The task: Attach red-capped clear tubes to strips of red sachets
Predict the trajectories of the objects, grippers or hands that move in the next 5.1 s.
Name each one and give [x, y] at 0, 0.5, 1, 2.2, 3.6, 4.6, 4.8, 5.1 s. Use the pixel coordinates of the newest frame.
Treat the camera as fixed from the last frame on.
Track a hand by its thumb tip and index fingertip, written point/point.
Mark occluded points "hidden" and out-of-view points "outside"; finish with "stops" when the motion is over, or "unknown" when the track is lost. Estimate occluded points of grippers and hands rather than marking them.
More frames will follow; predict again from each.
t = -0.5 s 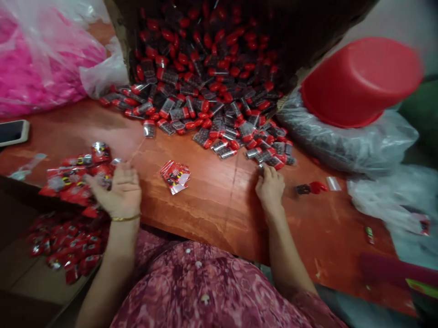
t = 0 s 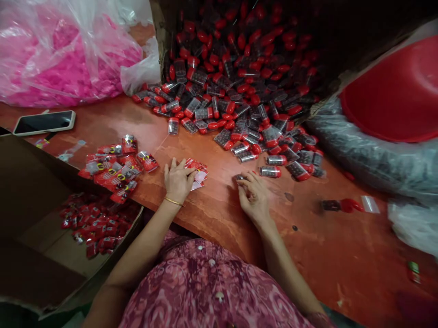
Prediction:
red-capped clear tube: [242, 179] [246, 178] [246, 178] [246, 178] [239, 203] [227, 191] [221, 189] [220, 185]
red printed sachet: hidden hidden hidden [210, 173] [218, 183] [217, 175] [208, 179] [210, 170]
left hand: [197, 173]/[197, 171] [194, 173]/[195, 173] [197, 175]/[196, 172] [214, 177]/[211, 177] [220, 178]/[215, 182] [227, 184]/[225, 184] [226, 180]/[226, 184] [223, 175]/[222, 186]
right hand: [241, 187]/[234, 184] [210, 178]/[205, 177] [209, 179]/[204, 178] [216, 175]/[211, 183] [241, 206]/[237, 204] [231, 192]/[224, 195] [224, 190]/[218, 191] [227, 188]/[223, 190]

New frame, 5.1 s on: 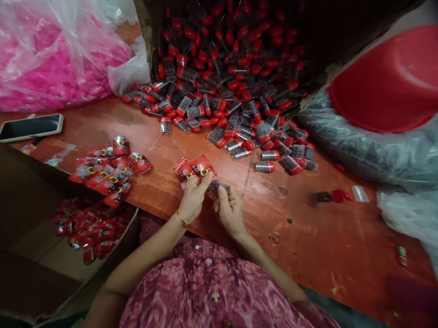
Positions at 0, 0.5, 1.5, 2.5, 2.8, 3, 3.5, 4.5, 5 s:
red-capped clear tube: [264, 167] [264, 167] [264, 167] [264, 167] [263, 165] [247, 173] [246, 181] [243, 180] [233, 196]
red printed sachet: hidden hidden hidden hidden hidden hidden [195, 168] [210, 175] [210, 179]
clear tube of dark pellets: [322, 197] [322, 197] [340, 195] [336, 197] stops
red tube cap: [339, 196] [339, 196] [371, 192] [347, 187] [349, 200] stops
left hand: [215, 173]/[216, 183] [214, 173]/[216, 179] [128, 158]/[150, 162] [195, 174]/[192, 167] [193, 175]/[194, 171] [191, 175]/[194, 171] [196, 172]/[195, 161] [213, 175]/[208, 179] [213, 179]/[209, 182]
right hand: [220, 186]/[216, 188] [216, 189]/[214, 188] [321, 187]/[330, 183] [331, 177]/[357, 175] [259, 166]/[262, 160] [243, 180]/[237, 176] [199, 173]/[196, 178] [240, 182]/[246, 182] [233, 198]/[235, 194]

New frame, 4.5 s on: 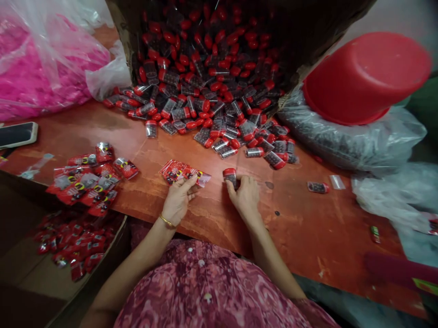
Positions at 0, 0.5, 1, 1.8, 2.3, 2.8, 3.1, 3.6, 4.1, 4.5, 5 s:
red-capped clear tube: [231, 179] [221, 194] [214, 192] [203, 186] [197, 184] [131, 184] [125, 204] stops
red printed sachet: [198, 176] [199, 179] [201, 175] [187, 175] [188, 172] [127, 184] [123, 207] stops
left hand: [200, 176]/[196, 180] [199, 179]/[197, 183] [205, 183]/[203, 184] [198, 175]/[198, 178] [196, 175]/[199, 178] [135, 174]/[146, 176] [148, 167]/[156, 165] [175, 172]/[177, 169] unknown
right hand: [229, 180]/[234, 180] [220, 196]/[222, 192] [213, 193]/[213, 190] [200, 189]/[200, 186] [198, 191]/[198, 187] [195, 163]/[201, 156] [224, 176]/[220, 172] [210, 181]/[207, 181] [197, 168]/[197, 179] [212, 173]/[209, 175] [224, 180]/[231, 170]

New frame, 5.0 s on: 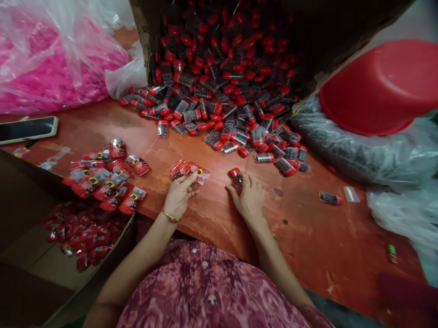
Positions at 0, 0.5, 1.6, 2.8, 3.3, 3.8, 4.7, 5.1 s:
red-capped clear tube: [237, 179] [224, 193] [205, 185] hidden hidden hidden hidden hidden
red-capped clear tube: hidden hidden hidden [227, 179] [229, 176] [229, 176] [227, 186] [216, 195]
red printed sachet: hidden hidden hidden hidden hidden [195, 169] [197, 176] [199, 181]
left hand: [200, 171]/[197, 176] [205, 175]/[202, 182] [208, 177]/[203, 178] [183, 172]/[186, 173] [185, 171]/[188, 169] unknown
right hand: [232, 183]/[240, 173] [226, 196]/[222, 193] [215, 190]/[214, 185] [221, 182]/[219, 181] [208, 185]/[206, 184] [204, 173]/[201, 178] [232, 185]/[225, 185] [222, 193]/[215, 195]

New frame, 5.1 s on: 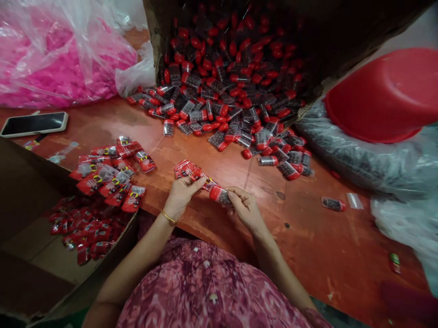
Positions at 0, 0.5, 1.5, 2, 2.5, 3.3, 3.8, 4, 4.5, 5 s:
red-capped clear tube: [220, 195] [216, 196] [212, 185] [209, 188] [209, 185] [196, 180] hidden hidden hidden hidden
red printed sachet: [203, 180] [203, 181] [201, 175] [201, 176] [201, 173] [187, 171] hidden hidden hidden hidden
bunch of filled red sachets: [109, 173] [109, 173] [109, 173] [109, 173] [109, 173] [109, 173] [102, 174] [96, 171] [96, 159] [96, 194]
left hand: [208, 179]/[206, 181] [209, 181]/[207, 183] [211, 180]/[210, 186] [218, 180]/[221, 183] [213, 179]/[217, 184] [190, 172]/[197, 180] [103, 162]/[88, 160] [88, 162]/[63, 161] [148, 150]/[143, 146] [127, 162]/[113, 156]
right hand: [226, 193]/[218, 195] [223, 195]/[215, 199] [221, 187]/[215, 187] [218, 185]/[213, 187] [217, 184]/[215, 184] [205, 185]/[208, 181] [205, 189]/[203, 189] [205, 189]/[203, 191] [212, 167]/[209, 167] [183, 131]/[187, 116]

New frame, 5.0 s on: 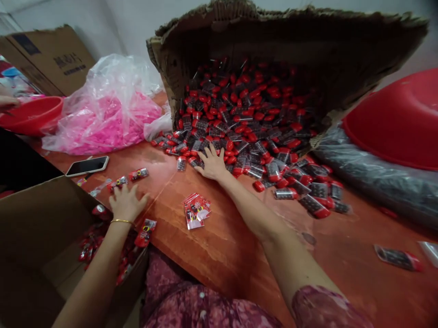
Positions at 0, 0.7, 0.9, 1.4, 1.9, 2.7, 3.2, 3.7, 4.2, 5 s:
red-capped clear tube: hidden [213, 209] [213, 209] [213, 209] [213, 209] [213, 209] [213, 209] [213, 209] [223, 217] [208, 244]
red printed sachet: hidden hidden hidden hidden hidden [210, 204] [222, 204] [200, 213] [190, 215] [199, 220]
bunch of filled red sachets: [116, 228] [97, 264] stops
left hand: [146, 196]/[137, 190] [124, 222]/[130, 214] [173, 217]/[176, 208] [197, 209]/[200, 203] [197, 203]/[200, 200] [205, 212]/[201, 222] [199, 202]/[190, 188] [197, 214]/[200, 215] [187, 207]/[189, 212] [199, 213]/[201, 217]
right hand: [195, 167]/[198, 153] [231, 204]/[226, 186] [228, 204]/[226, 190] [226, 210]/[223, 198] [210, 216]/[209, 210] [219, 203]/[217, 212] [230, 209]/[229, 220] [214, 214]/[210, 219] [229, 219]/[231, 210] [220, 248]/[220, 232]

